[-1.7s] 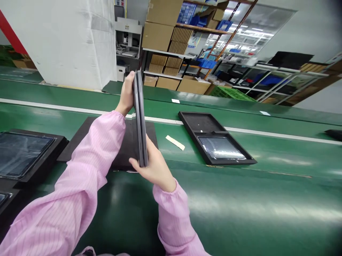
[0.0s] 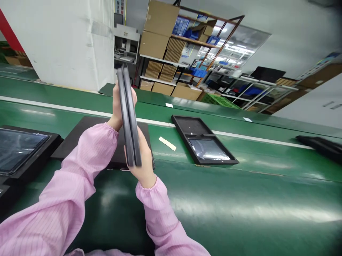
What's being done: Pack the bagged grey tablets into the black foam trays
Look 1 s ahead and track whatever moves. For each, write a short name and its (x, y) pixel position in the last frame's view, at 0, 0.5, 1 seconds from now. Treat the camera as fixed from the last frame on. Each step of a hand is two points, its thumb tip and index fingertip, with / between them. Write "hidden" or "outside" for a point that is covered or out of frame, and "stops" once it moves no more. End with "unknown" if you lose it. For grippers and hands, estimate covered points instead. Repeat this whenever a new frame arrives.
bagged grey tablet: hidden (139, 146) (115, 157)
bagged grey tablet: hidden (150, 148) (119, 157)

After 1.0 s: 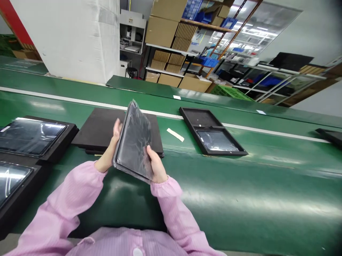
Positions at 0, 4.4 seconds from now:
bagged grey tablet: (131, 144) (128, 170)
bagged grey tablet: (135, 144) (131, 168)
left hand: (116, 132)/(130, 137) (114, 167)/(125, 151)
right hand: (147, 145)/(140, 147) (146, 162)/(142, 169)

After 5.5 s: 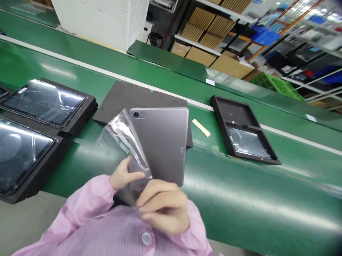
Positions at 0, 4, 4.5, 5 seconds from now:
bagged grey tablet: (159, 147) (174, 116) (174, 116) (171, 115)
bagged grey tablet: (160, 144) (123, 85) (128, 103) (126, 103)
black foam tray: (139, 110) (139, 110) (139, 110) (153, 114)
left hand: (145, 173)/(143, 163) (112, 140)/(116, 129) (94, 107)/(94, 103) (114, 105)/(105, 100)
right hand: (139, 214)/(139, 214) (133, 133)/(124, 120) (119, 118)/(109, 108) (186, 117)/(183, 121)

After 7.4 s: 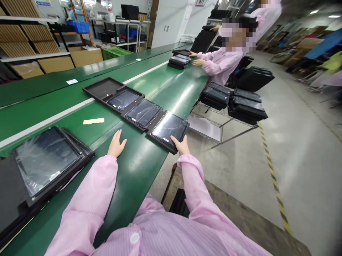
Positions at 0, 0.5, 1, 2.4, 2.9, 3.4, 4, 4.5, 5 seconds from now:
bagged grey tablet: (170, 129) (166, 130) (160, 131) hidden hidden hidden hidden (156, 133) (156, 133)
black foam tray: (156, 122) (152, 123) (147, 123) stops
bagged grey tablet: (124, 99) (124, 99) (124, 99) hidden hidden (14, 125) outside outside outside
bagged grey tablet: (47, 158) (47, 158) (47, 158) (47, 158) (47, 158) (47, 158) (47, 158) (38, 163) (31, 167)

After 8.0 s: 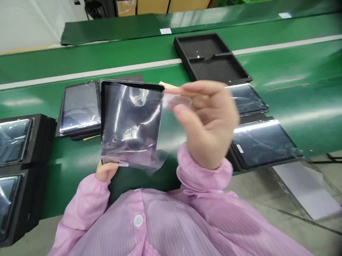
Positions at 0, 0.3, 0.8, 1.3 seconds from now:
bagged grey tablet: (131, 124) (136, 124) (146, 117) (130, 116)
left hand: (114, 155)/(116, 152) (120, 164)/(119, 151) (119, 143)/(117, 131) (120, 113)/(131, 123)
right hand: (177, 108)/(184, 93) (180, 107)/(193, 86) (150, 135)/(149, 127) (127, 122)/(120, 95)

